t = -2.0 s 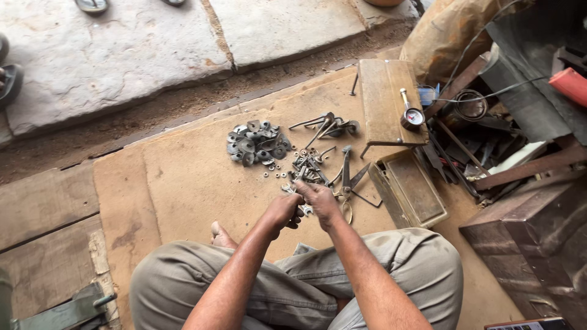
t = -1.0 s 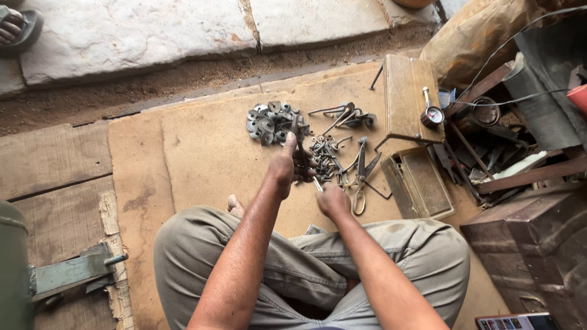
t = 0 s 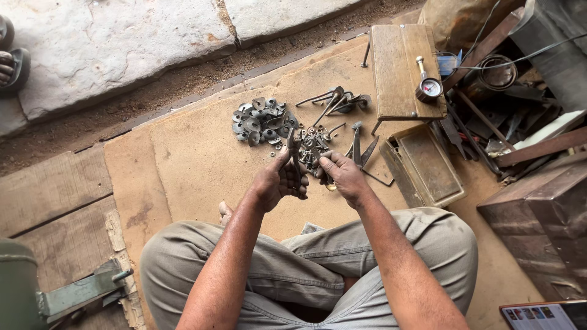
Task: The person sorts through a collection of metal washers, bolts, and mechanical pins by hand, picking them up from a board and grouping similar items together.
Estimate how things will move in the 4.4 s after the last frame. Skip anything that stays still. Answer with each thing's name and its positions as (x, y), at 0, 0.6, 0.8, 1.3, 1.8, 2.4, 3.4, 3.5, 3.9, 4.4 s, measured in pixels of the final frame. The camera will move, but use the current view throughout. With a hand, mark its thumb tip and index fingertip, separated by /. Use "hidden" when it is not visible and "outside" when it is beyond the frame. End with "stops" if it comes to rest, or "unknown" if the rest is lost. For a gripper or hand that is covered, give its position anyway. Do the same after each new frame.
dark metal pliers: (293, 158) (300, 162) (301, 163) (301, 161) (302, 171) (286, 160) (289, 163) (290, 163) (294, 166) (298, 173)
small silver open-ended wrench: (325, 167) (316, 170) (316, 171) (316, 167) (326, 162) (315, 172) (307, 178) (306, 176) (311, 181) (328, 158)
small bolt with nut and washer: hidden (307, 141) (307, 142) (307, 140) (313, 152) (291, 143) (293, 144) (293, 143) (301, 145) (302, 144)
left hand: (282, 149)/(304, 171) (292, 153)/(308, 179) (292, 154)/(309, 180) (292, 153)/(308, 181) (298, 161)/(303, 191) (282, 156)/(291, 178) (285, 156)/(295, 177) (284, 157)/(296, 178) (290, 160)/(299, 182) (297, 170)/(293, 194)
right hand: (322, 160)/(316, 165) (316, 163)/(313, 173) (316, 162)/(314, 171) (313, 161)/(313, 170) (325, 165)/(325, 164) (321, 175)/(320, 173) (308, 175)/(304, 177) (309, 173)/(306, 176) (310, 171)/(304, 175) (327, 159)/(326, 155)

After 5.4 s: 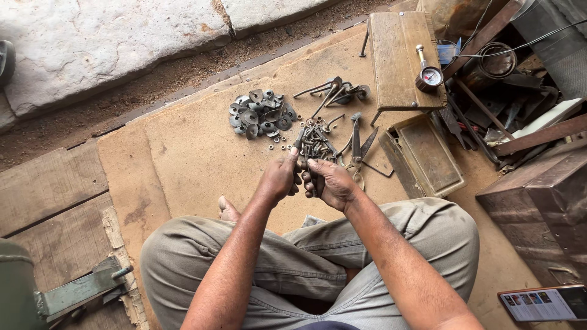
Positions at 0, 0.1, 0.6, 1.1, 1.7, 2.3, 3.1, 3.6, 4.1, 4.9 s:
dark metal pliers: (297, 151) (298, 151) (301, 153) (301, 163) (292, 150) (300, 154) (301, 158) (296, 151) (303, 156) (303, 156)
small silver open-ended wrench: (312, 174) (312, 175) (306, 179) (328, 152) (309, 178) (311, 176) (324, 149) (316, 175) (312, 181) (325, 149)
small bolt with nut and washer: (305, 132) (305, 132) hidden hidden (299, 136) (304, 140) (311, 146) (304, 135) (311, 142) (313, 143)
left hand: (293, 148)/(299, 172) (294, 150)/(300, 171) (296, 152)/(301, 177) (301, 162)/(292, 181) (289, 152)/(292, 175) (296, 153)/(297, 180) (299, 159)/(292, 183) (293, 152)/(292, 177) (301, 156)/(301, 178) (302, 157)/(297, 181)
right hand: (311, 160)/(303, 167) (310, 161)/(303, 167) (307, 161)/(300, 169) (325, 154)/(325, 149) (311, 165)/(305, 168) (312, 161)/(305, 166) (325, 156)/(322, 151) (314, 164)/(309, 169) (312, 161)/(307, 170) (324, 157)/(323, 148)

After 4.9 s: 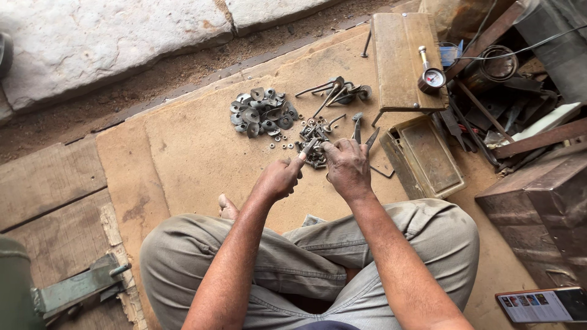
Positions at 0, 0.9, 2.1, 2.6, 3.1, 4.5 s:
dark metal pliers: (305, 154) (302, 155) (299, 157) (300, 160) (301, 160) (307, 184)
small silver open-ended wrench: (327, 148) (312, 179) (312, 171) (313, 172) (319, 161) (321, 162)
small bolt with nut and washer: (315, 141) hidden (309, 139) (310, 142) (311, 137) (315, 173)
left hand: (303, 155)/(298, 179) (300, 156)/(299, 170) (295, 152)/(298, 178) (297, 155)/(299, 181) (291, 152)/(302, 178) (308, 174)/(307, 198)
right hand: (325, 155)/(324, 146) (315, 158)/(301, 166) (306, 161)/(304, 163) (309, 163)/(308, 164) (314, 164)/(328, 168) (320, 144)/(312, 130)

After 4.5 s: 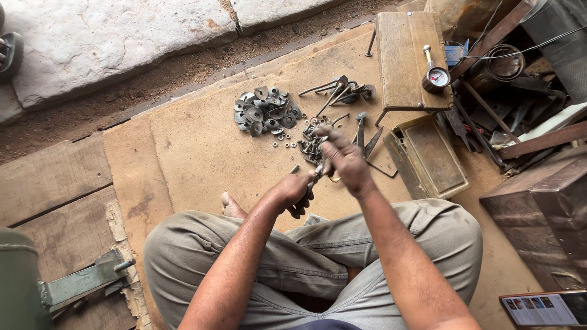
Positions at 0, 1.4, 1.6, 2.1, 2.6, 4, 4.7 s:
dark metal pliers: (309, 183) (310, 168) (315, 182) (290, 153) (289, 151) (311, 177) (291, 143)
small silver open-ended wrench: (324, 161) (344, 144) (339, 153) (299, 156) (304, 159) (327, 166) (303, 148)
small bolt with nut and washer: (317, 173) (320, 149) (327, 170) (293, 137) (288, 132) hidden hidden
left hand: (311, 173)/(310, 198) (303, 153)/(313, 183) (315, 173)/(315, 198) (283, 146)/(300, 163) (280, 144)/(298, 164) (312, 175)/(299, 190) (290, 142)/(294, 163)
right hand: (323, 144)/(315, 130) (358, 140)/(363, 137) (355, 134)/(357, 123) (298, 177)/(294, 168) (317, 163)/(312, 156) (337, 161)/(333, 160) (308, 168)/(302, 158)

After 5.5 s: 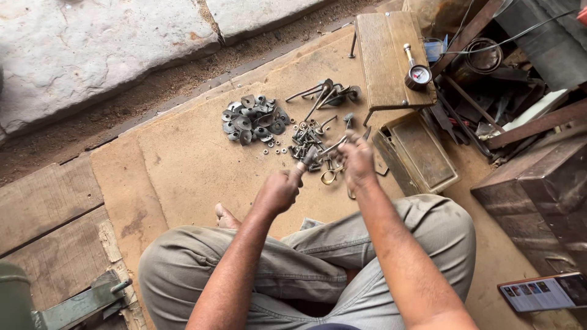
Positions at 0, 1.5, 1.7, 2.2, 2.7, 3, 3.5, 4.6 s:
dark metal pliers: (305, 161) (297, 159) (304, 165) (279, 159) (284, 151) (299, 158) (289, 158) (289, 158)
small silver open-ended wrench: (332, 148) (322, 159) (332, 151) (298, 157) (297, 165) (321, 156) (307, 162) (309, 162)
small bolt with nut and washer: (313, 152) (304, 143) (313, 155) (282, 152) (288, 138) (308, 144) hidden hidden
left hand: (299, 167)/(299, 188) (292, 158)/(296, 185) (300, 171)/(296, 191) (277, 160)/(279, 182) (280, 157)/(286, 176) (297, 160)/(296, 183) (284, 161)/(276, 178) (285, 161)/(274, 177)
right hand: (340, 143)/(342, 131) (324, 161)/(325, 152) (342, 141)/(344, 135) (300, 165)/(300, 148) (296, 182)/(298, 176) (323, 165)/(320, 160) (314, 159)/(315, 157) (318, 161)/(321, 163)

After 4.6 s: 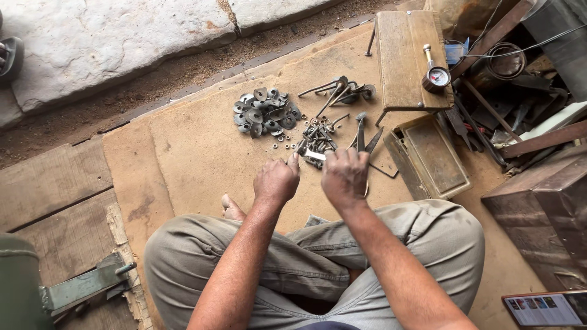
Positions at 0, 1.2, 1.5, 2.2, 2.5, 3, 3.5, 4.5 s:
dark metal pliers: (298, 152) (302, 156) (296, 152) (304, 155) (311, 155) (296, 149) (309, 155) (294, 150)
small silver open-ended wrench: (318, 157) (327, 152) (315, 156) (319, 166) (336, 154) (304, 163) (331, 156) (308, 180)
left hand: (295, 154)/(283, 170) (300, 157)/(285, 174) (295, 154)/(282, 172) (302, 154)/(293, 172) (306, 159)/(294, 177) (292, 154)/(281, 171) (306, 158)/(291, 176) (290, 152)/(289, 175)
right hand: (328, 157)/(331, 159) (336, 152)/(335, 149) (325, 160)/(327, 154) (314, 173)/(317, 167) (342, 154)/(341, 149) (308, 175)/(313, 171) (337, 161)/(336, 156) (316, 186)/(316, 187)

